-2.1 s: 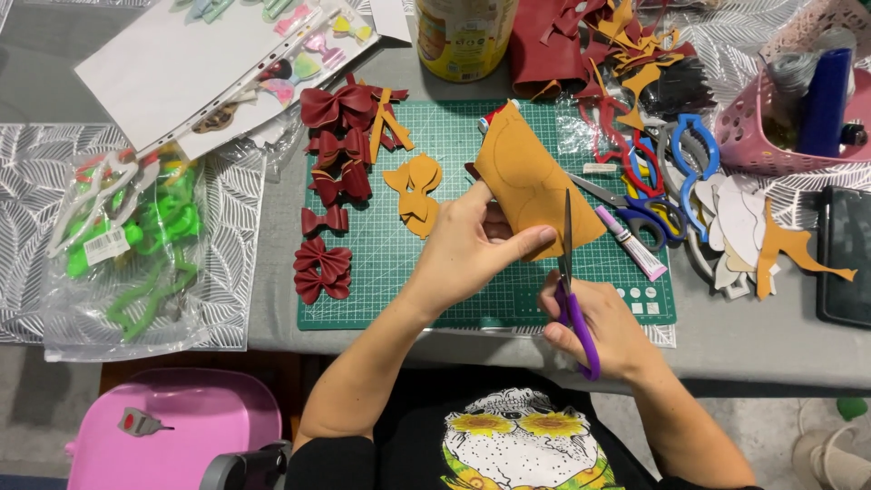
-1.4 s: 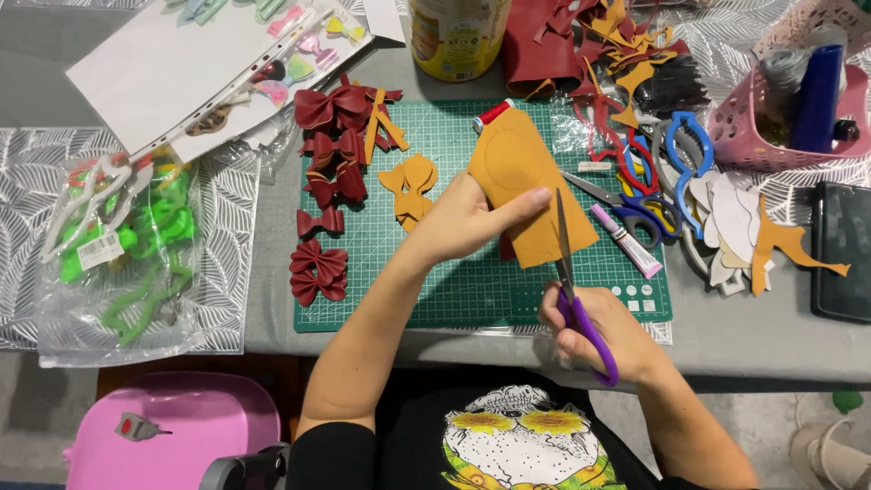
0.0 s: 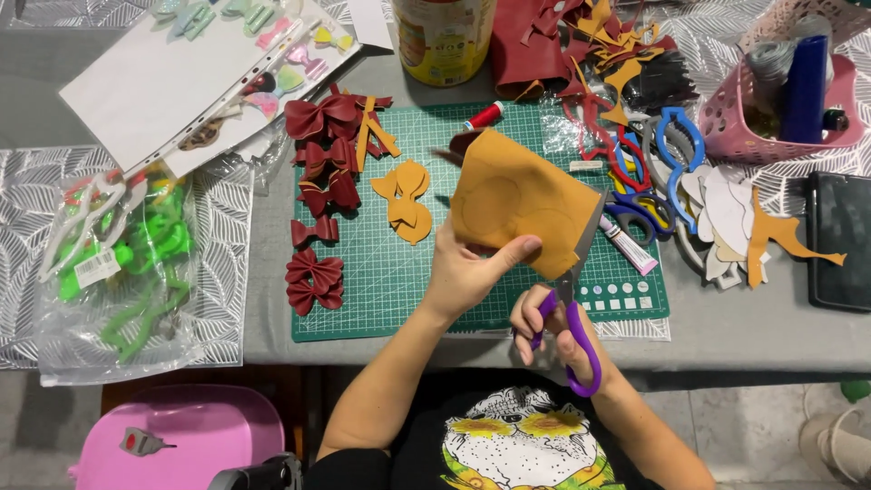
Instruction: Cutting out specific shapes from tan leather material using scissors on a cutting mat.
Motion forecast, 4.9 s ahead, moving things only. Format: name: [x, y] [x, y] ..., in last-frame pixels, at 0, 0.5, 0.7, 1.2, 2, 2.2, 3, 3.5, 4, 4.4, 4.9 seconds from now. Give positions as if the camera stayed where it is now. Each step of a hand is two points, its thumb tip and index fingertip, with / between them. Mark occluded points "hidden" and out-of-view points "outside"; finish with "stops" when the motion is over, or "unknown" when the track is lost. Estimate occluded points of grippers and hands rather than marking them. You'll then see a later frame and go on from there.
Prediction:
tan leather sheet with traced outline: [521, 199] [519, 219] [522, 218] [522, 218] [524, 218] [524, 220] [527, 225] [524, 225] [528, 229] [531, 229] [536, 215]
left hand: [538, 235]/[509, 203] [531, 253]/[505, 219] [535, 254]/[512, 223] [539, 250]/[523, 233] [533, 252]/[521, 241] [529, 252]/[518, 241] [535, 263]/[523, 245] [532, 263]/[522, 236] [529, 269]/[524, 232] [519, 271]/[517, 234] [537, 247]/[531, 209]
right hand: [568, 341]/[529, 330] [567, 343]/[524, 330] [567, 343]/[528, 330] [553, 345]/[542, 340] [555, 350]/[539, 343] [555, 350]/[545, 345] [564, 356]/[546, 343] [559, 356]/[560, 353] [565, 363]/[555, 349] [566, 359]/[569, 353] [562, 351]/[569, 353]

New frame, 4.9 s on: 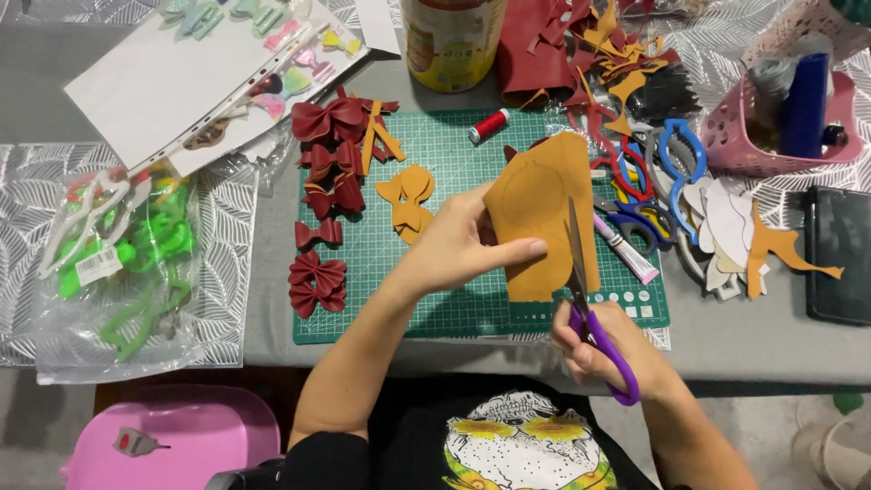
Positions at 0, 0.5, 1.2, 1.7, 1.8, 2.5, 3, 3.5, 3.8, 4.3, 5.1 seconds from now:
purple-handled scissors: [582, 302] [576, 298] [578, 304] [582, 294] [576, 291] [576, 295] [562, 277] [567, 288] [568, 293] [577, 298] [578, 297]
left hand: [544, 251]/[538, 214] [544, 268]/[534, 230] [541, 273]/[540, 229] [540, 246]/[538, 164] [542, 240]/[534, 160] [553, 246]/[564, 150] [544, 241]/[552, 143] [545, 246]/[560, 145] [543, 247]/[563, 148] [545, 251]/[567, 150] [545, 263]/[563, 149]
right hand: [566, 356]/[572, 357] [564, 354]/[559, 345] [564, 354]/[578, 354] [560, 343]/[570, 350] [557, 340]/[562, 345] [580, 346]/[562, 346] [552, 332]/[537, 318] [560, 343]/[557, 334] [562, 350]/[569, 342] [568, 349]/[580, 343] [578, 352]/[590, 338]

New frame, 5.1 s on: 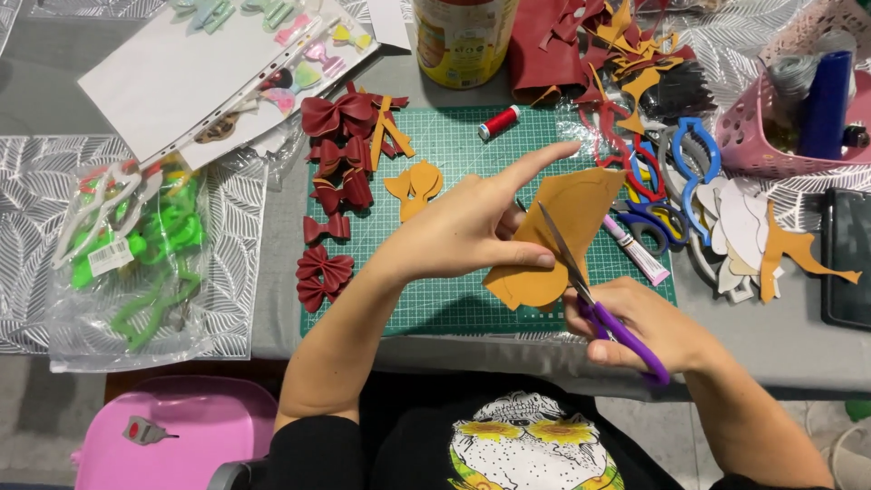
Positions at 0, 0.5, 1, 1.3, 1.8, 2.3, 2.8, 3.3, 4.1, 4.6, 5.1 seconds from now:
tan leather sheet with traced outline: [555, 234] [554, 237] [553, 240] [550, 242] [546, 231] [546, 237] [550, 243] [554, 243] [580, 229] [572, 246] [570, 248]
purple-handled scissors: [588, 298] [593, 298] [593, 298] [593, 299] [584, 292] [561, 294] [565, 297] [564, 297] [576, 291] [568, 294] [567, 300]
left hand: [555, 263]/[577, 148] [560, 263]/[557, 123] [559, 265]/[564, 128] [557, 263]/[565, 134] [549, 253]/[537, 198] [550, 239]/[556, 242] [552, 251]/[558, 255] [549, 256]/[556, 257] [550, 226]/[566, 217] [535, 239]/[549, 198] [528, 260]/[538, 248]
right hand: [588, 354]/[599, 340] [591, 356]/[611, 338] [588, 356]/[613, 340] [588, 357]/[609, 341] [567, 345]/[582, 349] [527, 335]/[537, 359] [532, 334]/[532, 337] [532, 336]/[535, 347] [555, 335]/[545, 331] [549, 341]/[535, 336] [549, 348]/[531, 344]

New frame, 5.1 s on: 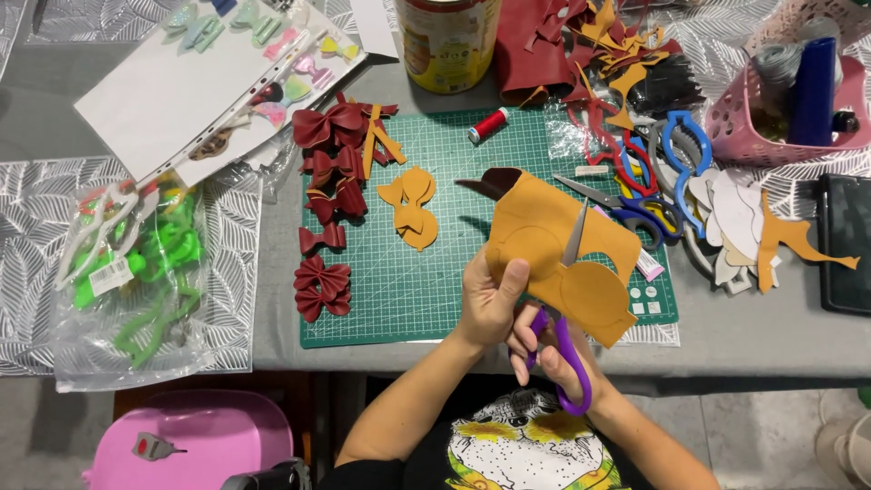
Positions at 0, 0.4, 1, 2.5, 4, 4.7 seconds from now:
tan leather sheet with traced outline: [561, 252] [566, 255] [564, 254] [554, 261] [545, 279] [533, 281]
left hand: [518, 265]/[530, 253] [526, 268]/[539, 255] [520, 265]/[543, 259] [543, 240]/[549, 263] [537, 269]/[534, 285] [535, 274]/[506, 288]
right hand: [542, 353]/[527, 349] [549, 355]/[531, 351] [551, 352]/[538, 351] [544, 346]/[536, 350] [530, 356]/[522, 344] [536, 363]/[547, 371]

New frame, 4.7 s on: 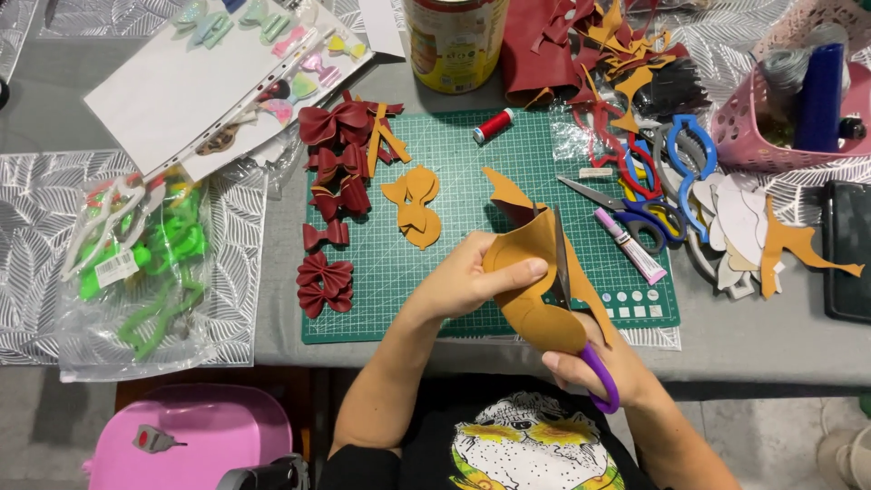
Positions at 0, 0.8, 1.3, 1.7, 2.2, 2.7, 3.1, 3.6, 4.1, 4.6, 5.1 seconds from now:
tan leather sheet with traced outline: [539, 276] [550, 262] [544, 263] [547, 264] [556, 229] [534, 217] [544, 225] [542, 214] [549, 208] [579, 204] [554, 200]
purple-handled scissors: [572, 310] [572, 285] [571, 285] [576, 289] [577, 257] [567, 307] [568, 292] [559, 267] [564, 258] [569, 243] [548, 238]
left hand: [541, 269]/[512, 283] [561, 224]/[573, 160] [555, 222]/[555, 140] [550, 211]/[554, 142] [563, 196]/[566, 190] [528, 189]/[518, 199] [542, 207]/[544, 220] [538, 208]/[536, 224] [551, 193]/[544, 216] [579, 199]/[577, 195] [552, 178]/[533, 183]
right hand: [540, 359]/[550, 367] [529, 333]/[514, 305] [540, 330]/[524, 267] [547, 336]/[569, 328] [548, 319]/[512, 314] [584, 363]/[550, 369] [571, 353]/[533, 336] [536, 318]/[524, 306] [562, 311]/[528, 308] [549, 281]/[505, 257] [552, 264]/[507, 267]

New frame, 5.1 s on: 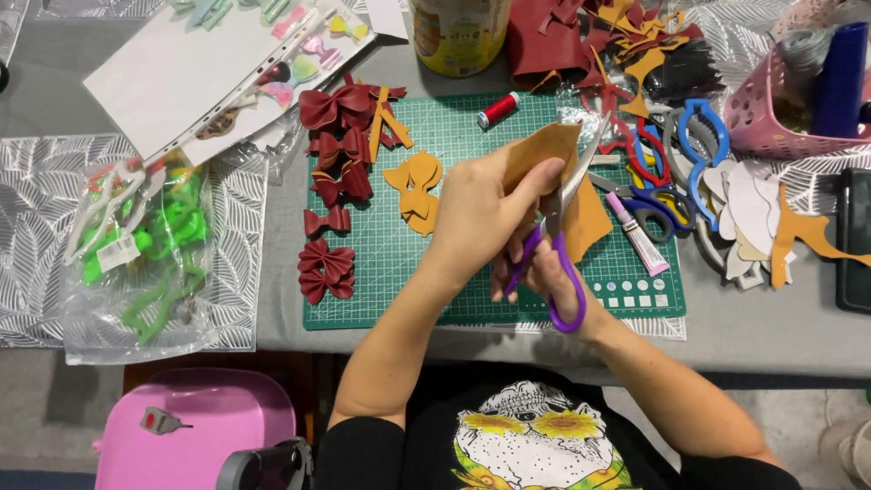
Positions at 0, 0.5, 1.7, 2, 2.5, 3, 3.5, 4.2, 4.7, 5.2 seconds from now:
tan leather sheet with traced outline: [561, 188] [540, 194] [544, 191] [542, 191] [547, 192] [537, 196] [536, 203] [531, 213] [525, 218] [511, 234]
purple-handled scissors: [554, 227] [545, 240] [551, 241] [553, 244] [559, 248] [566, 249] [564, 249] [574, 258] stops
left hand: [559, 165]/[540, 170] [536, 180]/[533, 198] [540, 175]/[535, 200] [544, 175]/[536, 202] [538, 174]/[537, 211] [551, 189]/[551, 205] [544, 201]/[548, 203] [543, 210]/[543, 219] [531, 208]/[526, 234] [533, 219]/[528, 238]
right hand: [558, 254]/[511, 257] [522, 282]/[504, 278] [528, 294]/[520, 279] [533, 300]/[526, 288] [542, 307]/[535, 299] [551, 311]/[543, 307] [554, 312]/[539, 295] [565, 319]/[563, 316] [562, 320]/[551, 306] [569, 317]/[578, 313]

